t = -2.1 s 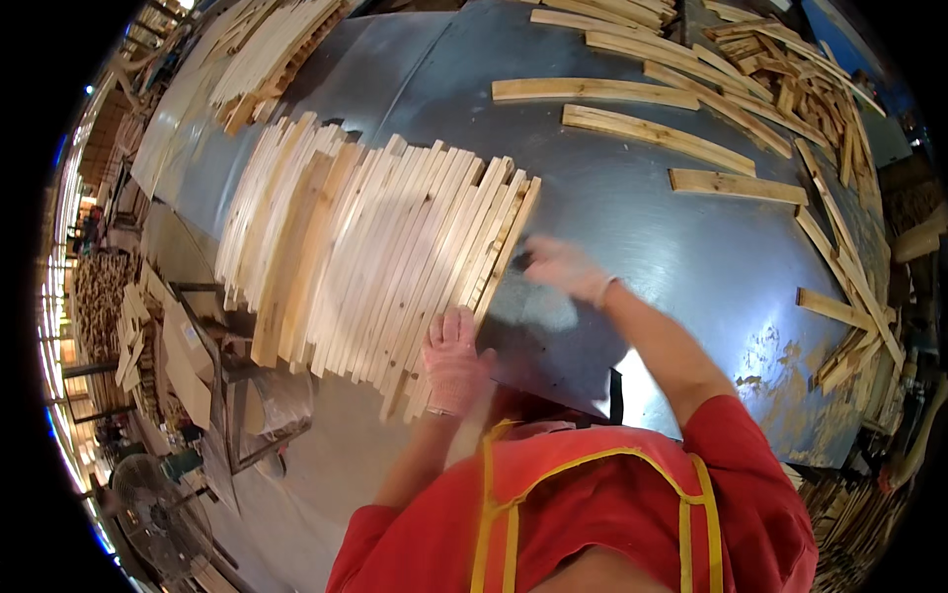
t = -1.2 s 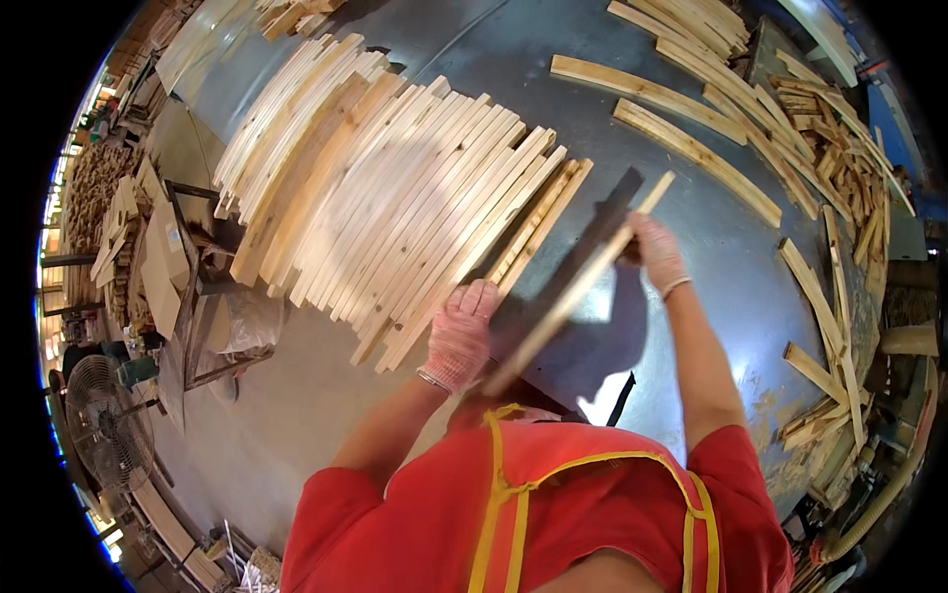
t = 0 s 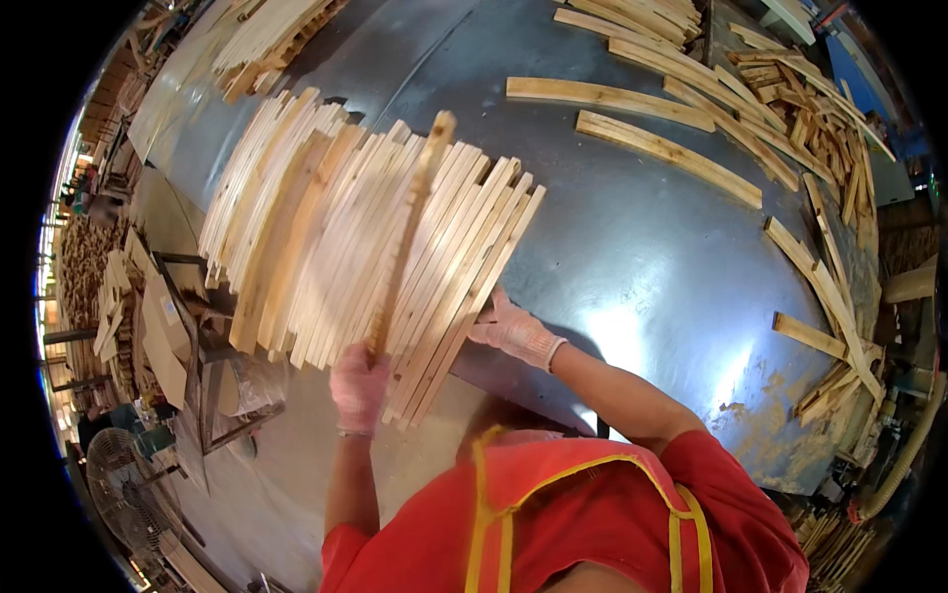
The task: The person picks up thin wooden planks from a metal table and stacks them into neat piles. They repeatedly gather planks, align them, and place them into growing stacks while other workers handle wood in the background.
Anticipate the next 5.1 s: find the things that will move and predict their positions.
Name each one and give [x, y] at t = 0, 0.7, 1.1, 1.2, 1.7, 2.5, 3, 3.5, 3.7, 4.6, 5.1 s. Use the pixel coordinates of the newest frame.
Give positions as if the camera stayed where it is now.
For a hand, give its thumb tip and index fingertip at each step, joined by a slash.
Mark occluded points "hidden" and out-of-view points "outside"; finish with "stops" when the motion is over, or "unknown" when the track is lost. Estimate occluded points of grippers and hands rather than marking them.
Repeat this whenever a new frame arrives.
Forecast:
thin wooden plank: [481, 296] [493, 277] hidden hidden hidden hidden hidden hidden hidden hidden hidden
yellowish wooden plank: [407, 237] [374, 252] [372, 251] [368, 250] [306, 273] [297, 291] [297, 291] [297, 291] [297, 291] hidden hidden
thin wooden plank: [670, 153] [627, 144] [515, 300] [498, 301] [488, 312] hidden hidden hidden hidden hidden hidden
bundle of pale wooden planks: [452, 282] [452, 282] [452, 282] [452, 282] [452, 282] [502, 302] [640, 83] [489, 307] [494, 303] [447, 317] [414, 328]
thin pale wooden plank: hidden hidden hidden hidden hidden hidden hidden [732, 265] [732, 265] [598, 194] [527, 328]
rough yellowish wooden plank: hidden hidden hidden hidden hidden hidden hidden hidden hidden [435, 304] [454, 289]
left hand: [387, 360]/[375, 344] [481, 325]/[471, 286] [420, 284]/[392, 269] [397, 304]/[382, 292] [310, 348]/[305, 337] [492, 271]/[465, 266] [536, 155]/[456, 83] [434, 292]/[441, 254] [421, 311]/[437, 277] [376, 410]/[394, 402] [418, 369]/[406, 329]
right hand: [471, 331]/[482, 300] [667, 182]/[675, 148] [520, 309]/[531, 289] [505, 321]/[514, 297] [488, 323]/[497, 286] [551, 279]/[558, 256] [658, 188]/[693, 121] [533, 332]/[568, 290] [553, 343]/[560, 305] [676, 243]/[682, 207] [535, 359]/[553, 326]

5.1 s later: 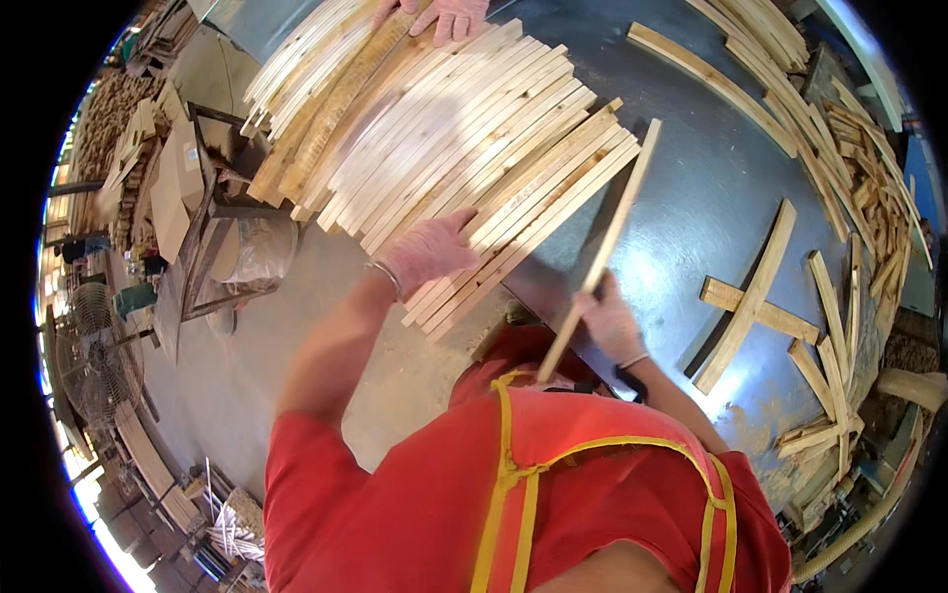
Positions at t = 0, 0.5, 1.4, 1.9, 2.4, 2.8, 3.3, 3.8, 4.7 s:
thin pale wooden plank: [603, 249] [542, 234] [542, 234] [542, 234] [542, 234] [542, 234] hidden hidden hidden
rough yellowish wooden plank: [526, 193] [452, 129] [425, 126] [425, 126] [425, 126] [425, 126] [425, 126] [425, 126] hidden
thin wooden plank: [748, 296] [748, 296] [722, 287] [589, 252] [543, 222] [543, 222] [543, 222] [543, 222] hidden
tan wooden plank: [760, 311] [760, 311] [760, 311] [760, 311] [751, 292] [575, 246] [552, 221] [559, 225] [550, 220]
pair of wooden planks: hidden hidden hidden [806, 281] [806, 281] [806, 281] [806, 281] [806, 281] [781, 248]
left hand: [468, 258]/[463, 216] [418, 223]/[417, 197] [375, 157]/[369, 132] [377, 250]/[391, 252] [413, 201]/[421, 190] [394, 225]/[397, 203] [361, 187]/[346, 155] [377, 206]/[363, 193] [619, 319]/[632, 265]
right hand: [581, 290]/[603, 266] [622, 142]/[634, 119] [721, 275]/[737, 264] [632, 238]/[641, 221] [738, 297]/[761, 300] [563, 281]/[591, 253] [555, 234]/[577, 228] [542, 236]/[559, 241] [746, 288]/[759, 275]

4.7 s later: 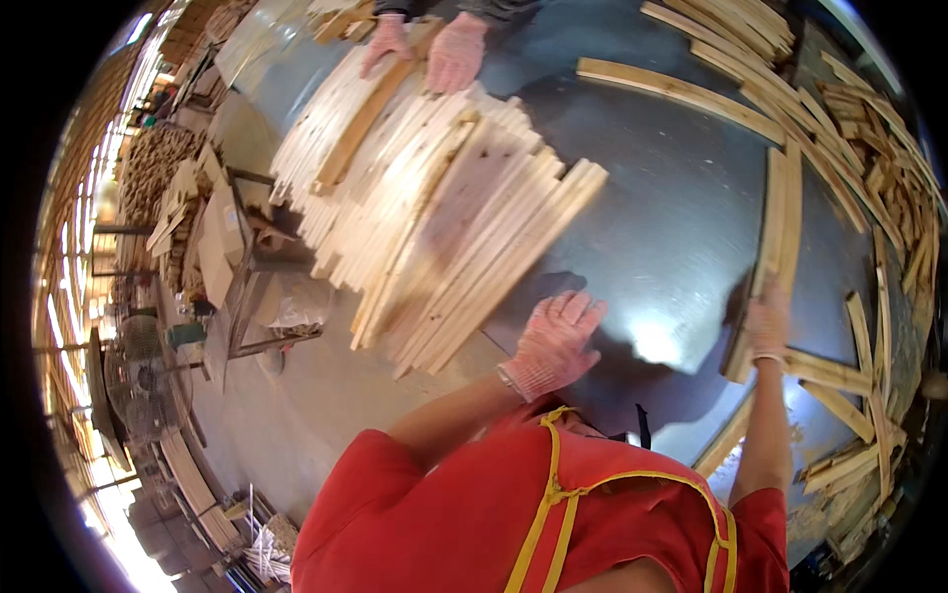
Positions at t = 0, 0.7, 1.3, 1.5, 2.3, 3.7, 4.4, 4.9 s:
pair of wooden planks: [773, 252] [723, 235] [590, 263] [559, 256] [534, 272] hidden hidden hidden
thin wooden plank: [726, 437] [726, 437] [726, 437] [722, 444] [634, 276] [532, 285] [532, 285] hidden
thin pale wooden plank: hidden hidden hidden hidden hidden hidden [780, 372] [638, 308]
golden wooden plank: hidden hidden hidden hidden hidden [852, 422] [752, 394] [698, 345]
left hand: [592, 356]/[597, 301] [663, 318]/[647, 286] [553, 327]/[535, 302] [507, 314]/[505, 282] [624, 329]/[617, 284] [540, 357]/[551, 318] [681, 407]/[703, 376] [572, 397]/[574, 365]
right hand: [746, 304]/[761, 286] [693, 304]/[712, 288] [606, 357]/[620, 328] [732, 391]/[768, 379] [721, 250]/[732, 223] [786, 386]/[801, 367] [798, 388]/[804, 365] [683, 364]/[684, 357]

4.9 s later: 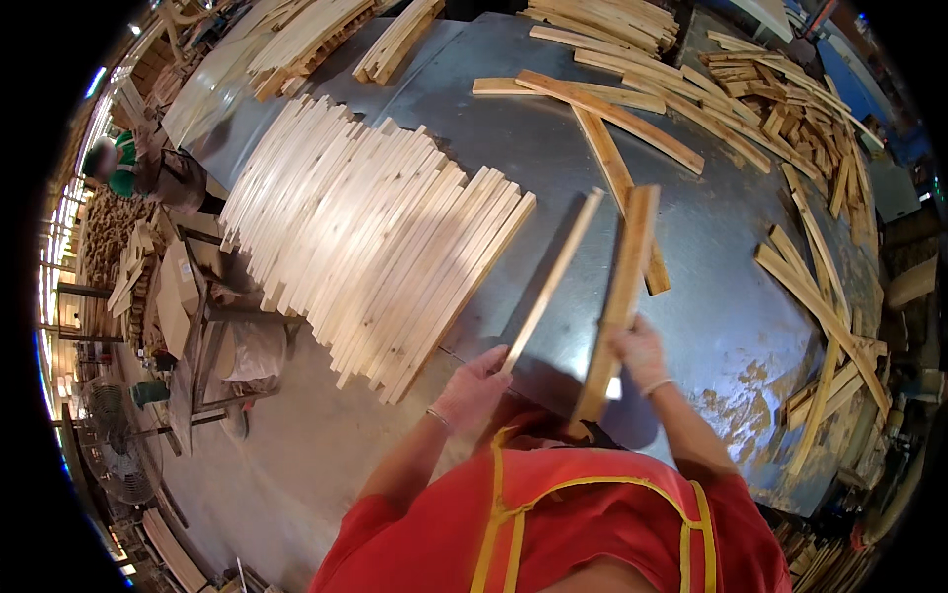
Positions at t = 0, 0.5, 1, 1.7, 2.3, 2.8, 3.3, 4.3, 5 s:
golden wooden plank: [615, 185] [618, 190] [573, 214] [588, 287] [519, 257] hidden hidden hidden hidden
reddish wooden plank: [615, 116] [615, 116] [615, 116] [615, 116] [615, 116] [606, 174] [531, 274] hidden [509, 308]
thin pale wooden plank: [552, 282] [494, 272] [476, 280] hidden hidden hidden hidden hidden hidden
golden wooden plank: [619, 304] [506, 268] [491, 285] [491, 285] hidden hidden hidden hidden hidden
thin wooden plank: [822, 319] [822, 319] [767, 238] [650, 310] [533, 257] [513, 271] hidden hidden hidden
pale wooden plank: hidden hidden hidden hidden hidden hidden hidden [769, 339] [598, 275]
thin pale wooden plank: hidden hidden hidden hidden hidden hidden hidden [754, 366] [608, 286]
left hand: [510, 380]/[508, 353] [459, 348]/[449, 305] [568, 333]/[550, 283] [535, 387]/[542, 351] [495, 318]/[495, 282] [492, 326]/[492, 294] [491, 330]/[490, 291] [668, 342]/[665, 317] [578, 370]/[561, 341]
right hand: [612, 329]/[614, 325] [595, 253]/[614, 233] [709, 266]/[717, 246] [617, 381]/[616, 360] [586, 292]/[569, 267] [613, 193]/[613, 155] [513, 315]/[526, 304] [754, 356]/[755, 340] [585, 339]/[593, 322]

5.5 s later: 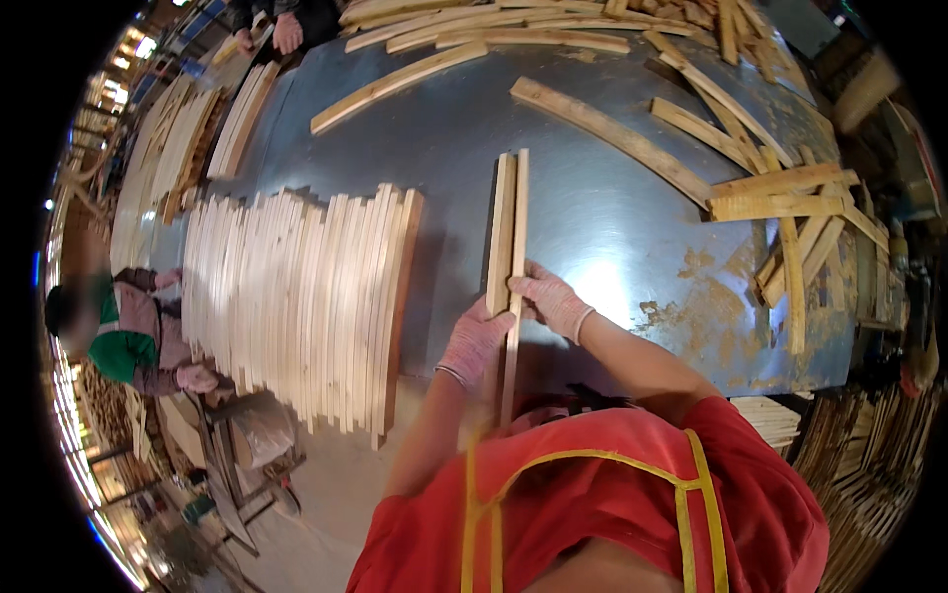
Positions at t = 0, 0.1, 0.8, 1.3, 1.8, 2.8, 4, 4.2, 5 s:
pale wooden plank: [499, 259] [487, 266] [342, 272] [352, 288] hidden hidden hidden hidden hidden
thin pale wooden plank: [515, 282] [521, 278] [410, 300] [410, 300] hidden hidden hidden hidden hidden
yellowish wooden plank: [778, 206] [778, 206] [778, 206] [552, 227] [452, 308] [506, 234] [450, 299] [450, 299] hidden
golden wooden plank: hidden hidden hidden hidden hidden [724, 202] [599, 243] [548, 221] [456, 287]
left hand: [511, 315]/[506, 293] [495, 313]/[494, 302] [356, 342]/[337, 323] [361, 338]/[352, 328] [450, 345]/[422, 315] [505, 319]/[483, 283] [503, 334]/[485, 292] [544, 307]/[525, 265] [487, 347]/[464, 306]
right hand: [512, 278]/[510, 265] [516, 275]/[513, 263] [454, 302]/[461, 285] [619, 258]/[615, 219] [471, 307]/[472, 302] [727, 208]/[717, 182] [593, 272]/[612, 231] [579, 202]/[580, 178] [620, 244]/[623, 230]

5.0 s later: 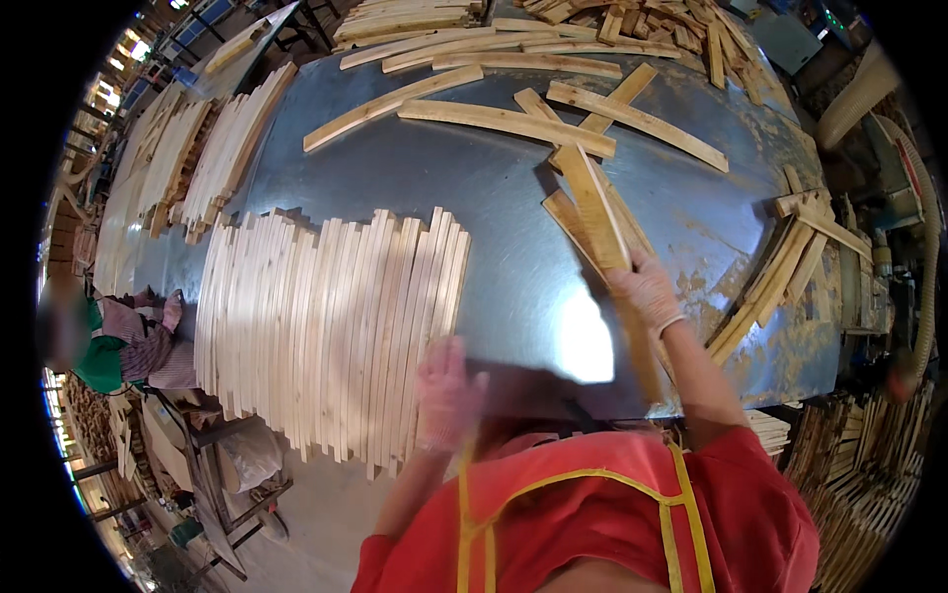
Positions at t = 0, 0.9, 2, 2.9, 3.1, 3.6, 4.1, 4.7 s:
thin wooden plank: [507, 125] [485, 121] [502, 312] [473, 307] [471, 298] [468, 295] hidden hidden
pair of tan wooden planks: [670, 247] [670, 247] [670, 247] [585, 288] [503, 336] [521, 304] [545, 273] [525, 318]
thin wooden plank: hidden hidden [573, 194] [573, 194] [573, 194] [573, 194] [573, 194] [562, 212]
left hand: [481, 378]/[457, 338] [453, 383]/[441, 356] [389, 388]/[371, 360] [497, 386]/[472, 349] [515, 381]/[484, 340] [557, 389]/[531, 345] [551, 324]/[508, 298] [560, 347]/[530, 304]
right hand: [610, 273]/[613, 259] [556, 156]/[583, 116] [492, 408]/[509, 378] [581, 239]/[586, 223] [513, 295]/[520, 271] [643, 209]/[660, 172] [546, 319]/[550, 287] [580, 284]/[588, 242]

